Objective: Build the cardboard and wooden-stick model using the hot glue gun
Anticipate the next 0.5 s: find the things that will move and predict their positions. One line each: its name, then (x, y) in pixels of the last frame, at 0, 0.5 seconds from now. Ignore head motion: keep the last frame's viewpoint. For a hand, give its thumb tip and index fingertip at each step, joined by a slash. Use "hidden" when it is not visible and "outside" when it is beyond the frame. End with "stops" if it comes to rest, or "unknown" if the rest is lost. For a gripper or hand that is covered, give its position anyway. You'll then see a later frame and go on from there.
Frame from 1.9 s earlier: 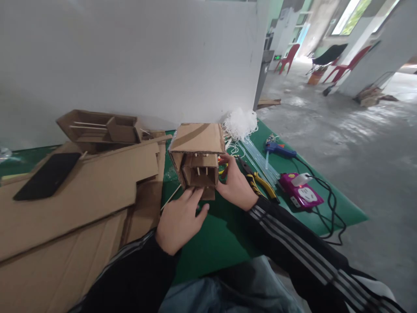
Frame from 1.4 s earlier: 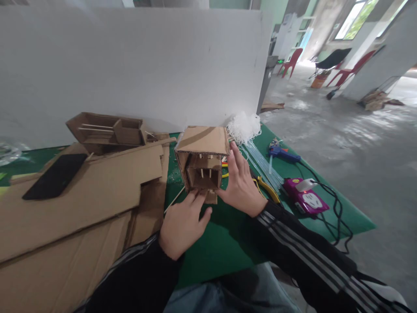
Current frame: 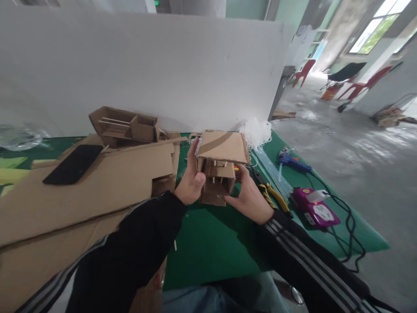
left hand: (204, 175)/(201, 139) (209, 182)/(203, 141)

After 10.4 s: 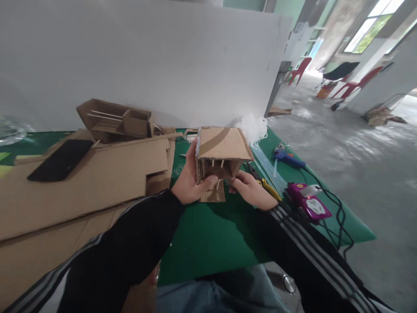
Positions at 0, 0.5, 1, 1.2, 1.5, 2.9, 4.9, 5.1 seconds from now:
left hand: (219, 181)/(208, 145) (217, 179)/(198, 138) (217, 179)/(199, 138) (217, 179)/(198, 138) (217, 179)/(199, 138) (218, 179)/(204, 140) unknown
right hand: (230, 181)/(230, 184) (303, 156)/(314, 153) (230, 178)/(236, 151) (233, 179)/(227, 164) (233, 185)/(226, 183) (231, 187)/(229, 184) (226, 192)/(226, 194) (224, 192)/(223, 192)

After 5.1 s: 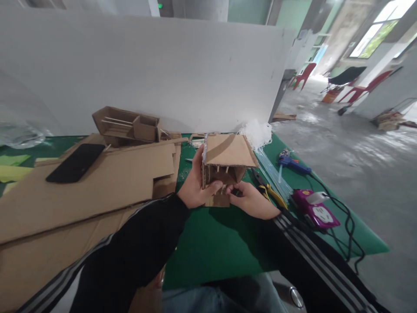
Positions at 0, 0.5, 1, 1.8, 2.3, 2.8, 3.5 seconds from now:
right hand: (229, 197)/(228, 197) (235, 191)/(240, 191) (248, 174)/(252, 178) (233, 179)/(235, 173) (229, 172)/(223, 171) (243, 171)/(230, 166) (227, 185)/(226, 165)

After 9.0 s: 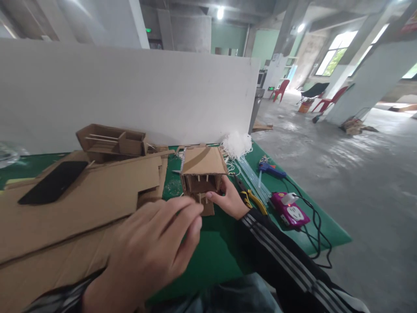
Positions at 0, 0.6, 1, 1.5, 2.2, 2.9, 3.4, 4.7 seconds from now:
left hand: (189, 229)/(193, 209) (196, 200)/(202, 184) (198, 205)/(201, 203) (174, 192)/(173, 194) (203, 198)/(193, 175) (200, 198)/(196, 185) (202, 198)/(196, 185) (204, 203)/(193, 176)
right hand: (204, 194)/(209, 173) (203, 196)/(208, 173) (204, 195)/(208, 176) (203, 195)/(209, 172) (204, 195)/(210, 173) (203, 200)/(215, 187) (202, 209)/(212, 174) (207, 202)/(216, 169)

